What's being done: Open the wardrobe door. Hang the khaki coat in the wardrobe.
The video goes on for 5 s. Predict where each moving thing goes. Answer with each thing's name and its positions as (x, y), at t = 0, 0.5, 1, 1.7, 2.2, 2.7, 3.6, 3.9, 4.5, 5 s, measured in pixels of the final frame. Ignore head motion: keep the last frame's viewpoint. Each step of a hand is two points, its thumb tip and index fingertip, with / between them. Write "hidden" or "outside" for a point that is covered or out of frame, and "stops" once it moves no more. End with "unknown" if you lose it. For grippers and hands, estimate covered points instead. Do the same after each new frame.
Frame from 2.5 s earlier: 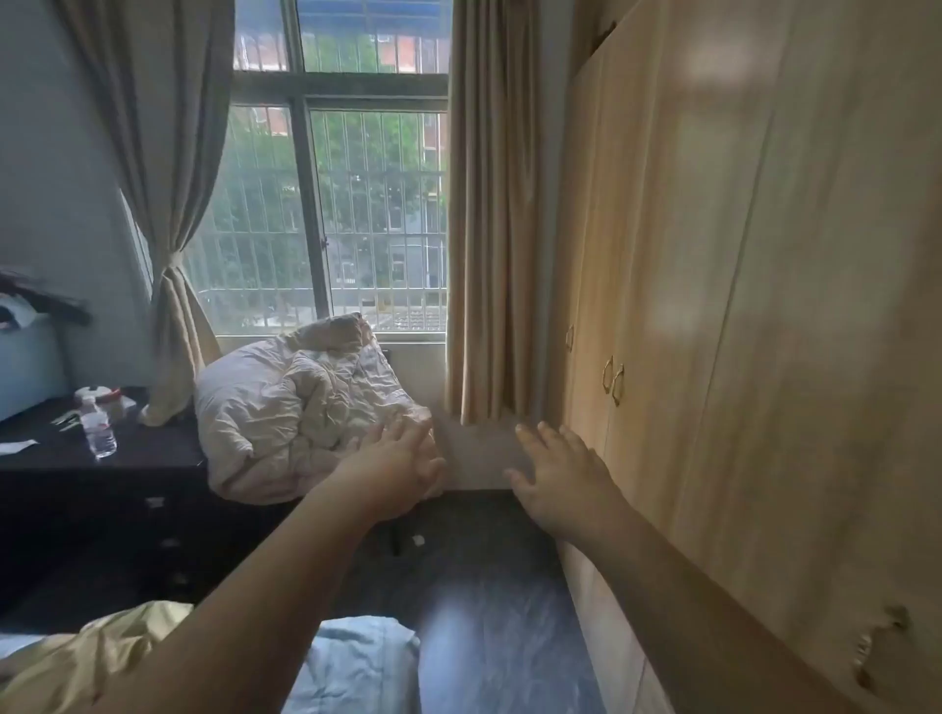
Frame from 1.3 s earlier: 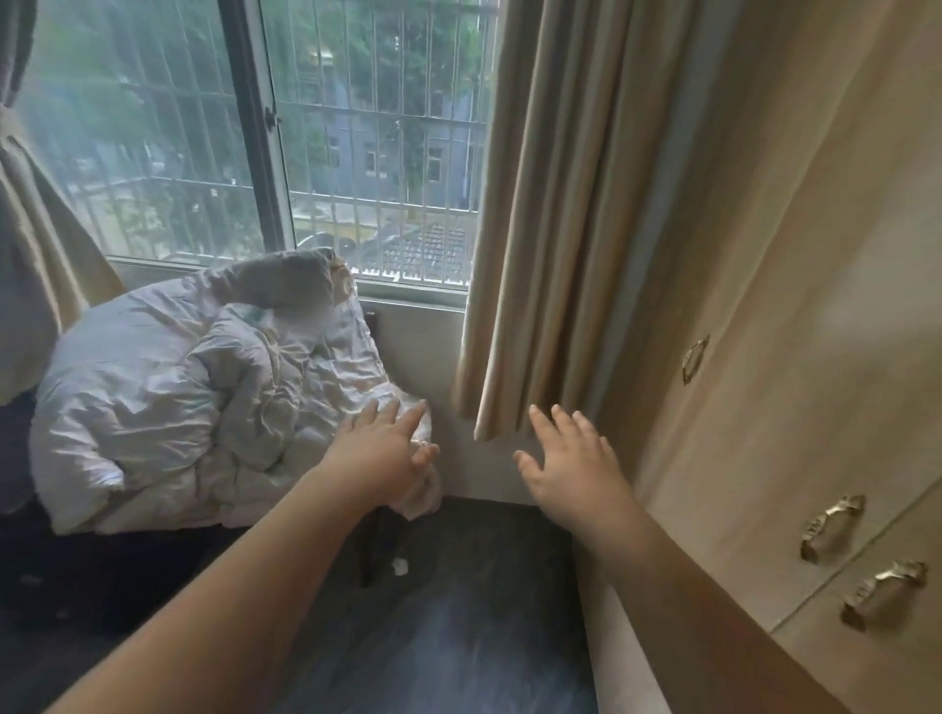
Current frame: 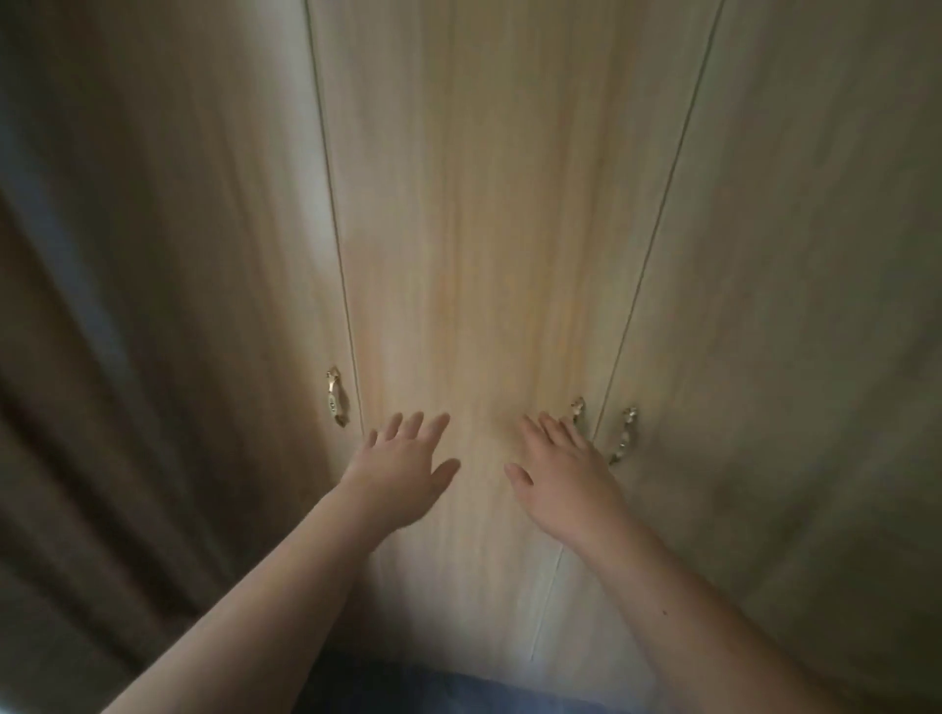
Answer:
wooden wardrobe door: (765, 324) (765, 324) (783, 340) outside outside outside stops
wooden wardrobe door: (486, 280) (486, 280) (486, 280) (486, 280) (486, 280) (486, 280) (510, 347) (443, 414) (97, 653) (97, 653)
left hand: (457, 455)/(443, 407) (581, 476)/(569, 431) (554, 483)/(540, 446) outside/(781, 646) outside (698, 593)/(676, 530) (601, 496)/(570, 464) (505, 603)/(471, 577) outside unknown
right hand: (508, 460)/(524, 413) (655, 491)/(671, 451) (608, 449)/(621, 439) outside outside (772, 642)/(787, 565) (630, 543)/(635, 483) (591, 709)/(592, 614) outside unknown

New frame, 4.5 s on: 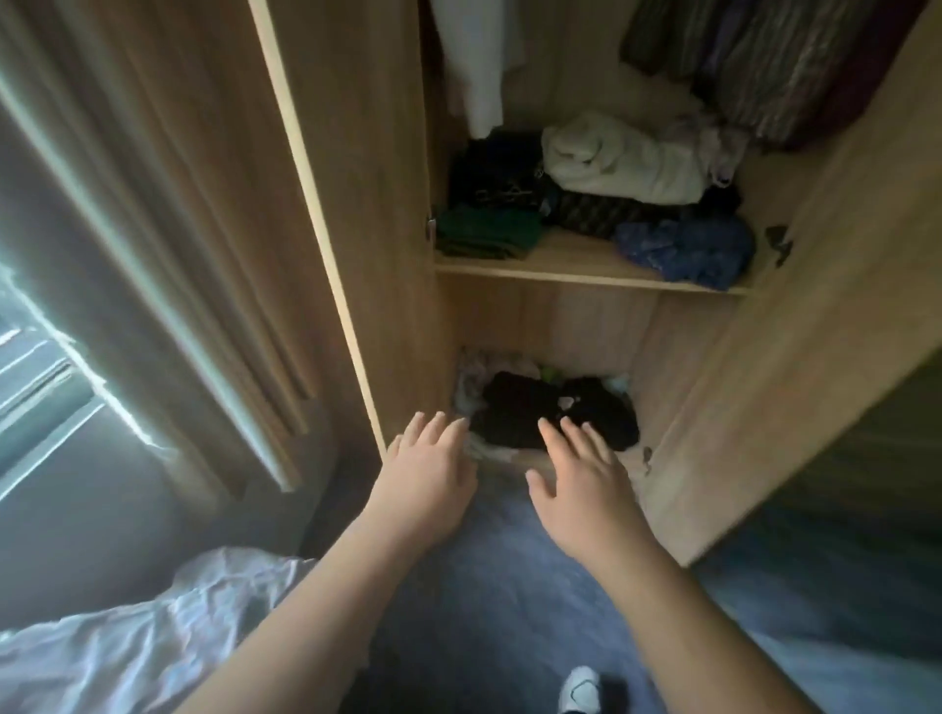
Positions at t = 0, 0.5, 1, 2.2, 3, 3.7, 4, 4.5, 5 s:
left hand: (469, 458)/(464, 421) outside unknown
right hand: (531, 466)/(544, 414) outside unknown

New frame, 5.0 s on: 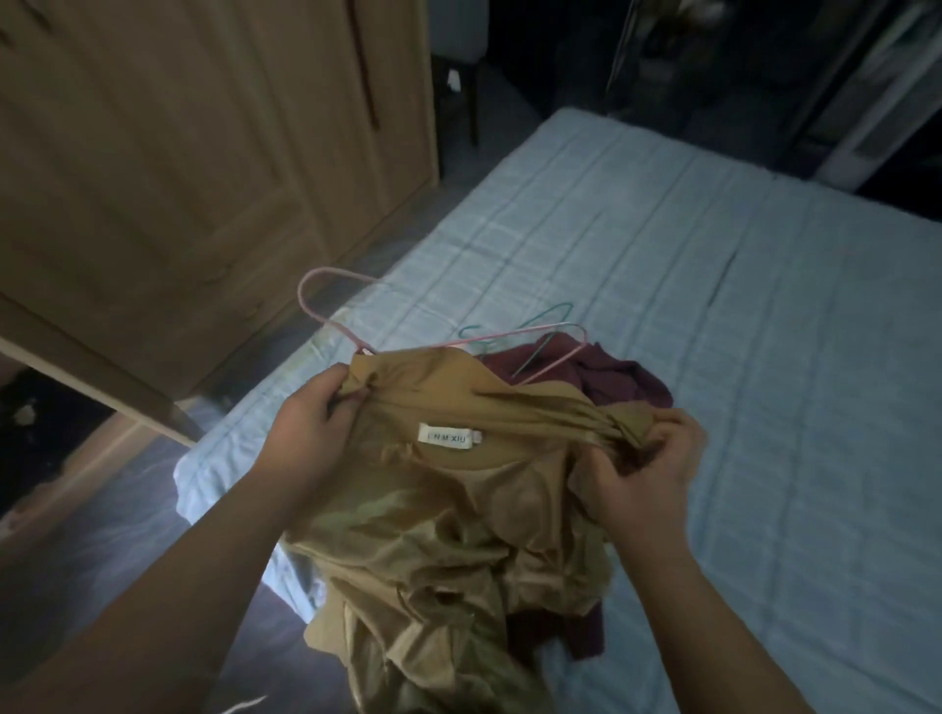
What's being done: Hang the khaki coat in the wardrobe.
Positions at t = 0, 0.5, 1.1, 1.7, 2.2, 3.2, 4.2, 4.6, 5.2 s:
khaki coat: (456, 530) (554, 378) outside (468, 110) hidden hidden outside outside outside
pink hanger: (405, 346) outside hidden hidden hidden hidden hidden hidden hidden
left hand: (363, 390)/(364, 396) (355, 44)/(366, 53) unknown
right hand: (596, 450)/(637, 434) (884, 38)/outside outside outside unknown

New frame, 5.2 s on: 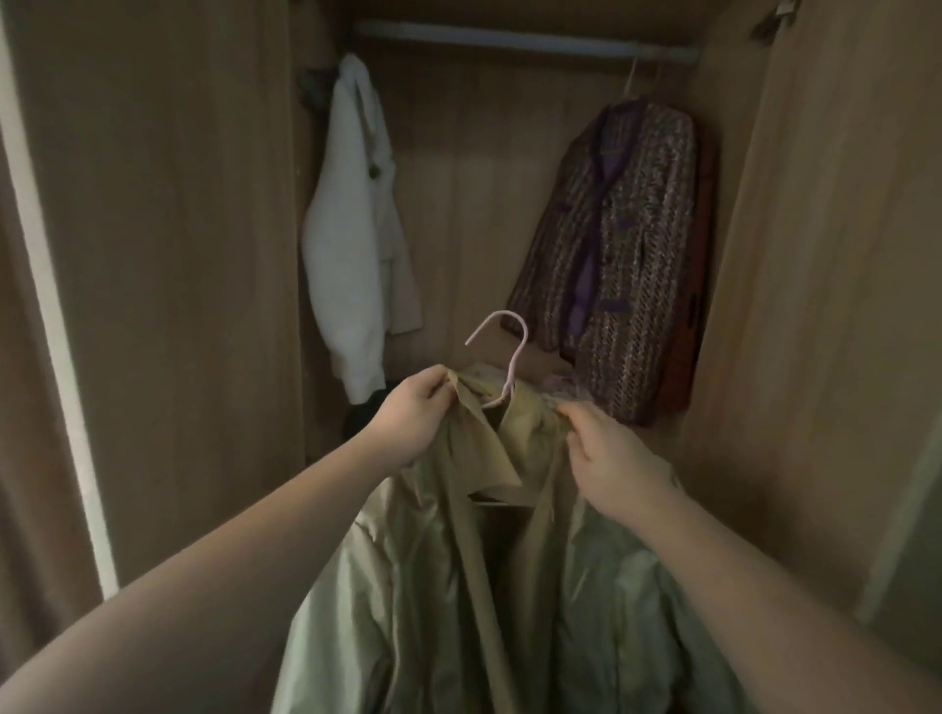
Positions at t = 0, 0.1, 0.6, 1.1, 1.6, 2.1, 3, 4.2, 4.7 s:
khaki coat: (500, 574) (482, 547) (435, 519) (442, 497) (492, 456) (519, 414) (557, 251) (581, 205) (569, 246)
pink hanger: (509, 383) (492, 367) (444, 375) (454, 350) (503, 320) (533, 288) (549, 151) (547, 98) (570, 116)
left hand: (453, 378)/(461, 398) (447, 359)/(457, 379) (423, 364)/(431, 378) (437, 345)/(453, 368) (501, 368)/(495, 348) (498, 334)/(497, 325) (543, 186)/(543, 159) (575, 145)/(579, 119) (691, 306)/(717, 263)
right hand: (565, 431)/(553, 405) (512, 418)/(525, 382) (512, 398)/(493, 385) (503, 405)/(506, 394) (535, 364)/(544, 371) (554, 328)/(558, 329) (590, 176)/(594, 177) (603, 136)/(611, 111) (742, 340)/(766, 305)

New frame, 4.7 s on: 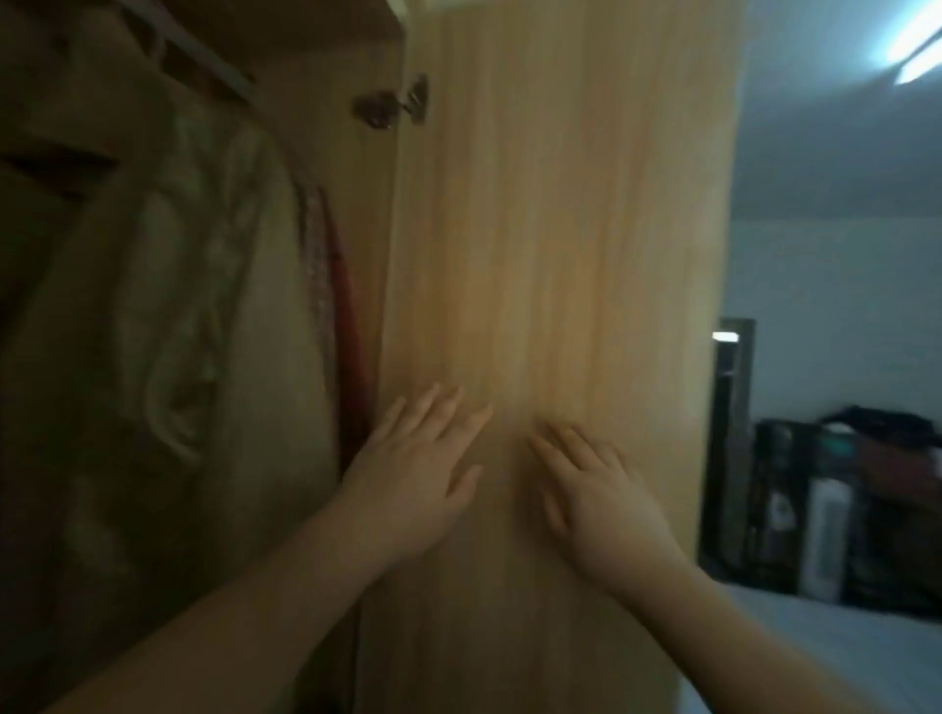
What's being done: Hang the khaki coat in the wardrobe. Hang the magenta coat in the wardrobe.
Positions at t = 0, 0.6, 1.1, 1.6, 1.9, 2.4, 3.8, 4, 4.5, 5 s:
left hand: (481, 463)/(488, 395) outside outside outside outside outside outside outside outside outside
right hand: (546, 492)/(533, 438) outside outside outside outside outside outside outside outside outside

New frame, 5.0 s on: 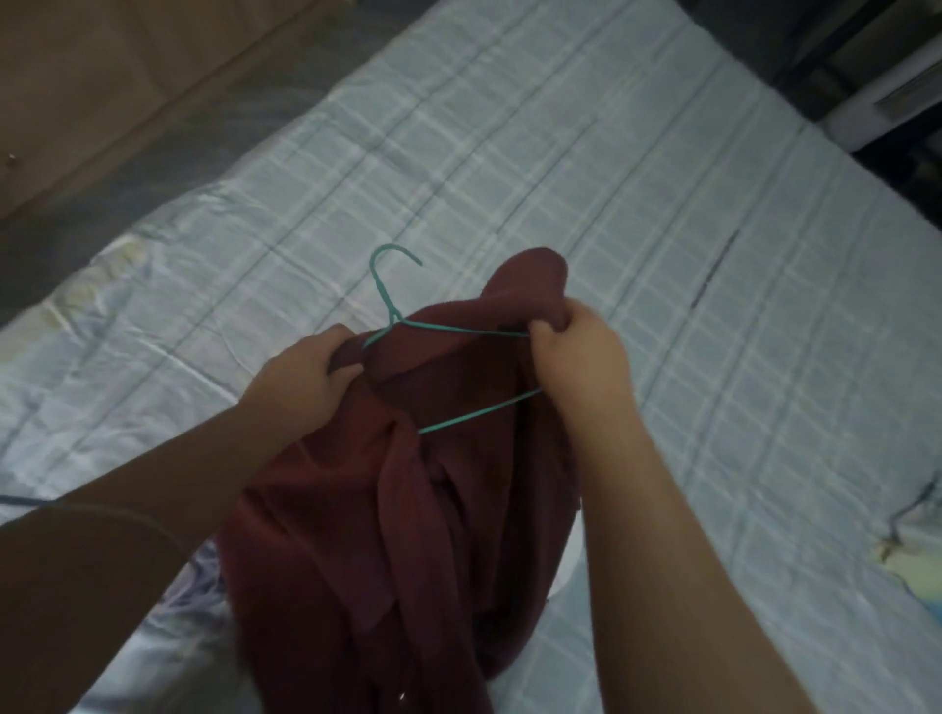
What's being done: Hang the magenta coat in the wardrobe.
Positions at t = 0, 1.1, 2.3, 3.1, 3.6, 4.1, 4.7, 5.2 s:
magenta coat: (412, 493) outside hidden hidden hidden hidden hidden hidden
right hand: (536, 319)/(539, 314) outside unknown

